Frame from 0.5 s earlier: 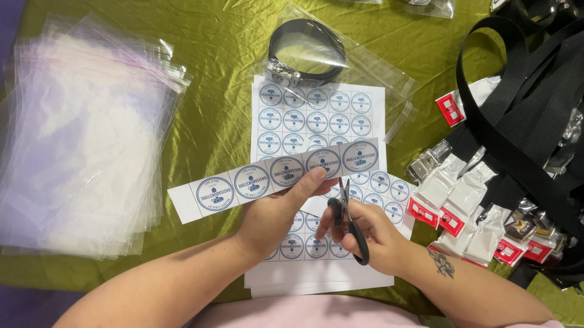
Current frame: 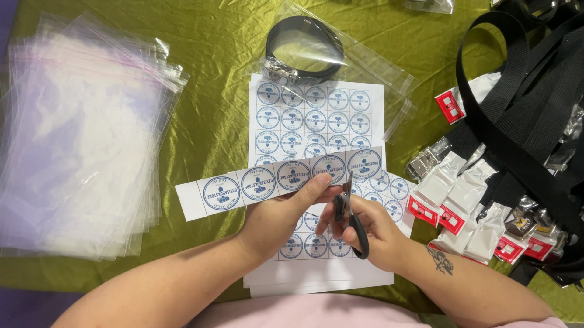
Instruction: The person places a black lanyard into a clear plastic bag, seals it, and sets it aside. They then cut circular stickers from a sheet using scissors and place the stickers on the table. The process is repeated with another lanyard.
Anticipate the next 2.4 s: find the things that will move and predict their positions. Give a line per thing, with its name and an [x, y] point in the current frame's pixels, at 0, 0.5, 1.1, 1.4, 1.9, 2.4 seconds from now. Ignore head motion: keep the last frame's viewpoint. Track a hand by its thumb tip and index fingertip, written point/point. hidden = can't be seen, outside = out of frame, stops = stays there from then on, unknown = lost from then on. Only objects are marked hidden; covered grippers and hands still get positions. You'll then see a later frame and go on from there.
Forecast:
strip of round blue stickers: [276, 179] [275, 180] [273, 181] [271, 191] stops
left hand: [327, 177]/[339, 191] [326, 178]/[338, 186] [326, 179]/[335, 177] [327, 187]/[318, 187] [330, 187]/[318, 199] [328, 183]/[315, 195]
right hand: [347, 231]/[319, 209] [336, 228]/[324, 220] [335, 224]/[331, 224] [332, 228]/[332, 232] [339, 232]/[327, 228] [330, 225]/[330, 230]

